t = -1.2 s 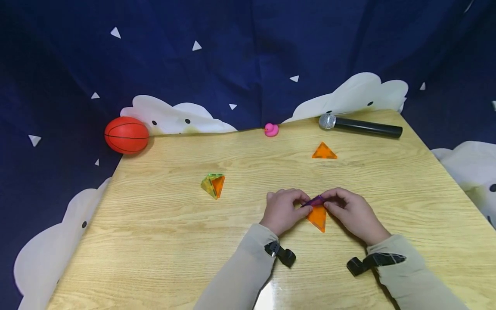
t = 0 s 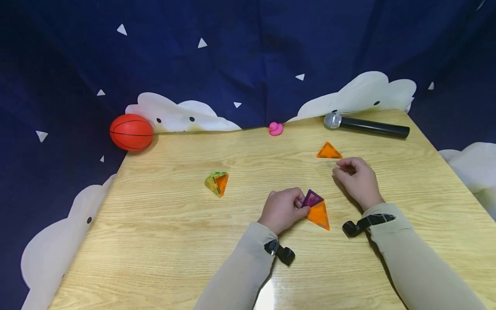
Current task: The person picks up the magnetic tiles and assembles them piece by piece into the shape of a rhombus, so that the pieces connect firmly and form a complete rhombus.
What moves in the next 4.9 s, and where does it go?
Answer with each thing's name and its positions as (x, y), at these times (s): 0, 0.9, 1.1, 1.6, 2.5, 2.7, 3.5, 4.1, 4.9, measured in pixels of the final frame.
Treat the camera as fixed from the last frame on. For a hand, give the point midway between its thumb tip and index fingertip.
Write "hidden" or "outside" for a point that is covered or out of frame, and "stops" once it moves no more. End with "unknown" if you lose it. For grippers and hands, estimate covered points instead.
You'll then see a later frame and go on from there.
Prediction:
orange triangular magnetic tile: (329, 152) (328, 151) (330, 149) (332, 151) (338, 162) (338, 164) (341, 175) (339, 187) (334, 199)
right hand: (337, 166) (330, 148) (328, 149) (330, 151) (335, 162) (335, 164) (340, 172) (337, 185) (332, 197)

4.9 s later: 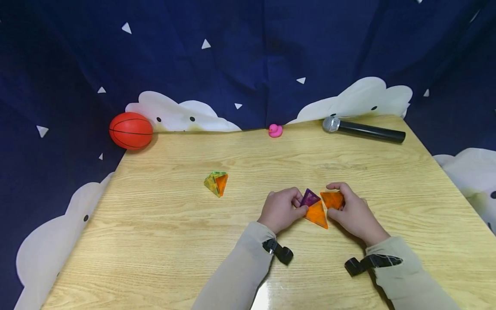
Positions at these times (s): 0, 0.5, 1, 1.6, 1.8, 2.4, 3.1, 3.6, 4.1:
orange triangular magnetic tile: (332, 200) (331, 204) (330, 207) (330, 209) (330, 209) (331, 206) (328, 205) (326, 205) (323, 205)
right hand: (330, 198) (328, 202) (328, 205) (325, 209) (325, 211) (329, 200) (326, 204) stops

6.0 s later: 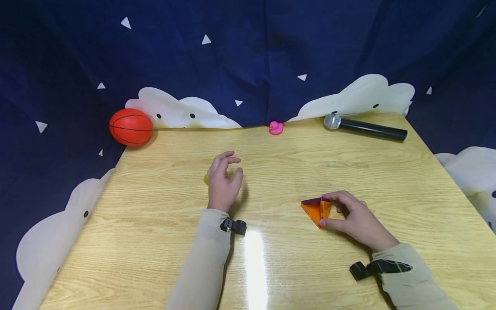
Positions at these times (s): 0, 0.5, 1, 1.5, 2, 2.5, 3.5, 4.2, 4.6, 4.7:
orange triangular magnetic tile: (314, 213) (314, 212) (313, 212) (312, 212) (310, 208) (297, 204) (285, 200) stops
purple triangular magnetic tile: (314, 201) (314, 201) (314, 201) (318, 201) (320, 200) (311, 199) (299, 195) stops
orange triangular magnetic tile: (325, 210) (325, 210) (325, 210) (324, 212) (320, 214) (306, 207) (294, 204) stops
green, yellow and orange magnetic tile pyramid: (206, 179) (206, 179) (229, 184) (231, 193) (232, 195) (232, 196) (251, 195) stops
left hand: (243, 165) (220, 162) (234, 180) (238, 195) (232, 196) (230, 199) (226, 202) (246, 196) (250, 198) (250, 199)
right hand: (321, 209) (321, 209) (322, 208) (322, 211) (321, 211) (325, 213) (327, 211) (311, 204) (297, 204) (297, 204)

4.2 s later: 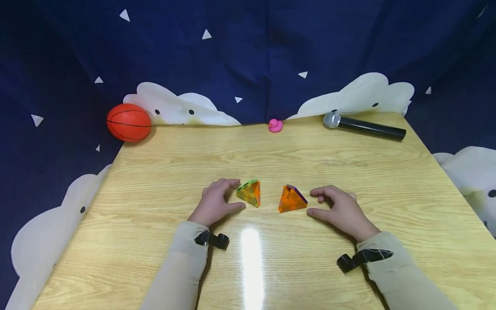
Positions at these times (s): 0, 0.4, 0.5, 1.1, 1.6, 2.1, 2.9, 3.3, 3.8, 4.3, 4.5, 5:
orange triangular magnetic tile: (284, 198) (283, 198) (283, 198) (271, 197) (271, 196) (271, 196) hidden hidden hidden hidden hidden hidden
purple triangular magnetic tile: (298, 193) (298, 192) (298, 192) (284, 190) stops
orange triangular magnetic tile: (294, 201) (292, 201) (292, 201) (280, 199) (280, 199) (280, 199) (279, 199) (279, 200) (282, 199) stops
green, yellow and orange magnetic tile pyramid: (250, 193) (250, 193) (251, 194) (259, 198) (258, 198) (258, 198) (259, 198) (262, 197) stops
left hand: (245, 194) (249, 196) (249, 196) (244, 198) (248, 198) (249, 199) (249, 198) (250, 195) (257, 197) stops
right hand: (310, 202) (296, 202) (296, 202) (302, 202) (297, 198) (296, 198) (296, 196) (296, 194) (292, 196) (291, 195) (291, 194) (294, 192)

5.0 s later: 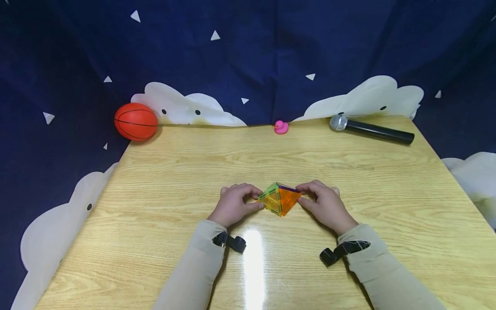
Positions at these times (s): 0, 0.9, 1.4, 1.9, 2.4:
right hand: (300, 194) (298, 193) (298, 190) (296, 185) (295, 184)

